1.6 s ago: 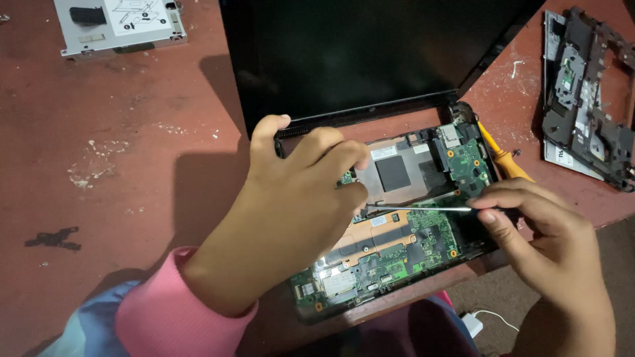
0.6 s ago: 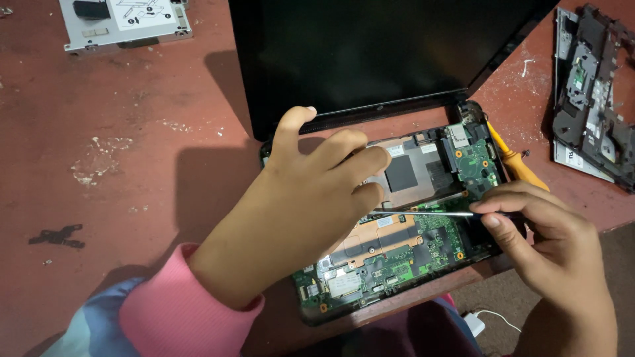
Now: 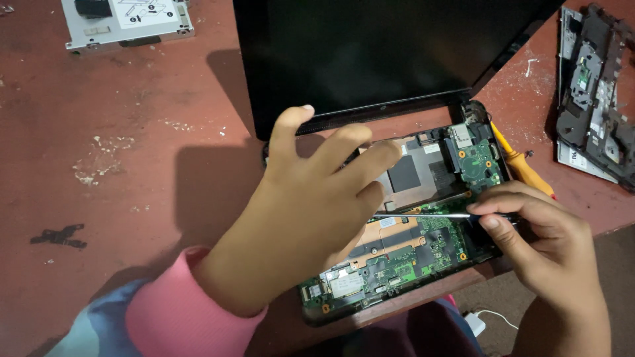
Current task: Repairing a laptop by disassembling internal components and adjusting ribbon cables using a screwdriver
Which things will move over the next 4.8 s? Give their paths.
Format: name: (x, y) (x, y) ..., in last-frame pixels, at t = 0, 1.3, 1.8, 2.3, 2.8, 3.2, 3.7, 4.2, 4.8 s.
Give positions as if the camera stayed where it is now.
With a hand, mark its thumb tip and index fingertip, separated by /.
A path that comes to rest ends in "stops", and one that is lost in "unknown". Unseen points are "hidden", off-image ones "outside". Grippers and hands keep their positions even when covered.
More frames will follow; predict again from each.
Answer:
screwdriver with clear and blue handle: (468, 215) (468, 218) (478, 215) (477, 215) (479, 218) (471, 219) (468, 220) (485, 213) (526, 226)
left hand: (361, 199)/(365, 189) (350, 194)/(351, 204) (350, 199)/(362, 197) (356, 200)/(367, 195) (355, 196)/(365, 197) (358, 199)/(373, 198) (360, 195)/(366, 202) (357, 197)/(351, 210) (346, 202)/(355, 211)
right hand: (485, 216)/(473, 213) (483, 216)/(467, 213) (494, 216)/(480, 213) (494, 217)/(483, 215) (494, 219)/(485, 215) (487, 220)/(475, 219) (482, 221)/(472, 218) (503, 212)/(492, 213) (527, 245)/(571, 227)

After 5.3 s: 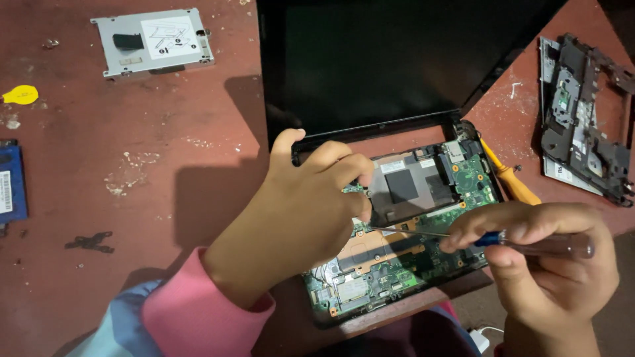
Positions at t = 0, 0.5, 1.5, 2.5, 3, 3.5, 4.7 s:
screwdriver with clear and blue handle: (484, 239) (476, 232) (452, 240) (456, 234) (452, 242) (447, 246) (594, 209)
left hand: (332, 210)/(354, 227) (341, 213)/(353, 222) (329, 195)/(359, 195) (345, 201)/(350, 215) (345, 200)/(351, 210) (361, 221)/(355, 232) (384, 287)/(372, 238)
right hand: (500, 250)/(529, 237) (491, 243)/(514, 229) (474, 251)/(461, 252) (476, 246)/(480, 242) (450, 246)/(433, 257) (434, 252)/(426, 255) (634, 191)/(597, 190)

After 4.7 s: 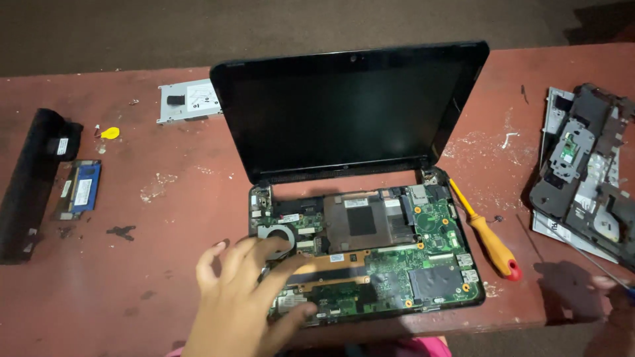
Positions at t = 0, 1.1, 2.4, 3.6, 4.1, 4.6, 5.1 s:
screwdriver with clear and blue handle: (615, 280) (585, 275) (371, 213) (367, 221) (347, 240) (318, 237) (593, 208)
left hand: (313, 306)/(303, 260) (340, 308)/(311, 258) outside/(291, 263) (281, 293)/(286, 260) (277, 291)/(284, 259) (285, 307)/(282, 254) (320, 342)/(287, 273)
right hand: outside/(623, 257) (605, 289)/(610, 287) (335, 227)/(350, 195) (320, 213)/(335, 222) (297, 227)/(312, 238) (291, 245)/(277, 208) (622, 260)/(591, 228)

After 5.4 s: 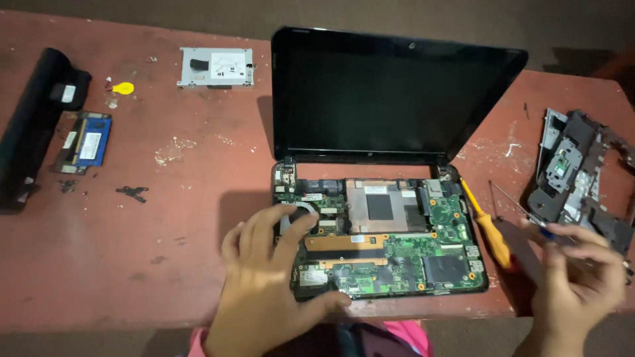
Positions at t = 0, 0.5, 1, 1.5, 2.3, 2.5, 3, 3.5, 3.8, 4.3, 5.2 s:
screwdriver with clear and blue handle: (541, 227) (489, 210) (483, 208) stops
left hand: (349, 299)/(313, 220) (314, 318)/(287, 231) (298, 325)/(305, 281) (283, 299)/(303, 282) (288, 270)/(299, 267) (260, 262)/(278, 252) (286, 269)/(280, 280) (278, 261)/(278, 272) (279, 265)/(274, 278) (279, 260)/(269, 275) (284, 265)/(277, 272)
right hand: (548, 239)/(564, 251) (486, 258)/(487, 235) (472, 271)/(475, 239) (476, 266)/(475, 240) (475, 266)/(475, 235) (474, 265)/(474, 234) (467, 252)/(471, 232) (472, 250)/(476, 231) (470, 250)/(475, 230) (473, 254)/(480, 232) (478, 254)/(483, 233)

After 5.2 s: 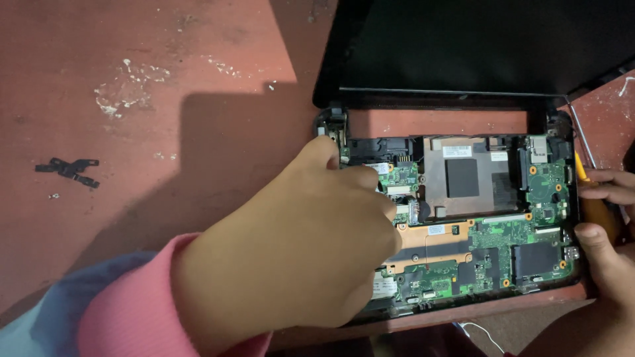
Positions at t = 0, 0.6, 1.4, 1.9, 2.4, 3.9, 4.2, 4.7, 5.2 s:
left hand: (356, 259)/(344, 267) (349, 251)/(343, 265) (358, 275)/(375, 287) (369, 271)/(397, 255) (344, 274)/(387, 255) (335, 267)/(379, 234) (340, 272)/(377, 232) (342, 252)/(393, 213) (378, 209)/(373, 218)

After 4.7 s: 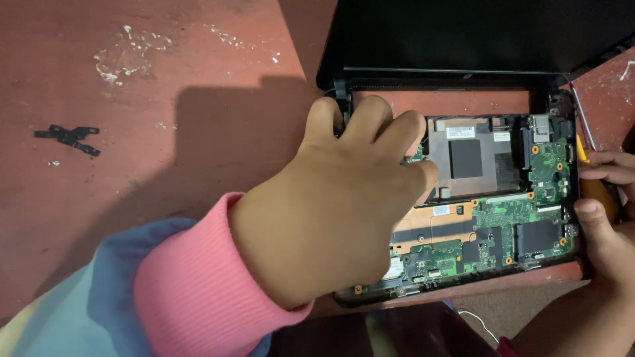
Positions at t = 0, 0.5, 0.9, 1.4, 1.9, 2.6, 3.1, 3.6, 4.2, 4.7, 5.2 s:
thin black laptop cable: hidden (390, 208) (403, 216) (394, 214) (381, 220) hidden hidden hidden hidden hidden hidden
left hand: (354, 228)/(404, 188) (395, 177)/(388, 189) (368, 246)/(368, 264) (363, 240)/(361, 237) (335, 236)/(344, 231) (393, 243)/(373, 243) (399, 242)/(382, 237) (395, 237)/(381, 232) (387, 240)/(380, 248) (395, 237)/(390, 253) (364, 228)/(400, 263)
right hand: (585, 200)/(585, 174) (587, 195)/(589, 172) (590, 199)/(591, 174) (591, 205)/(595, 180) (594, 210)/(598, 182) (591, 210)/(599, 181) (590, 212)/(598, 180) (586, 212)/(597, 180) (579, 219)/(597, 181) stops

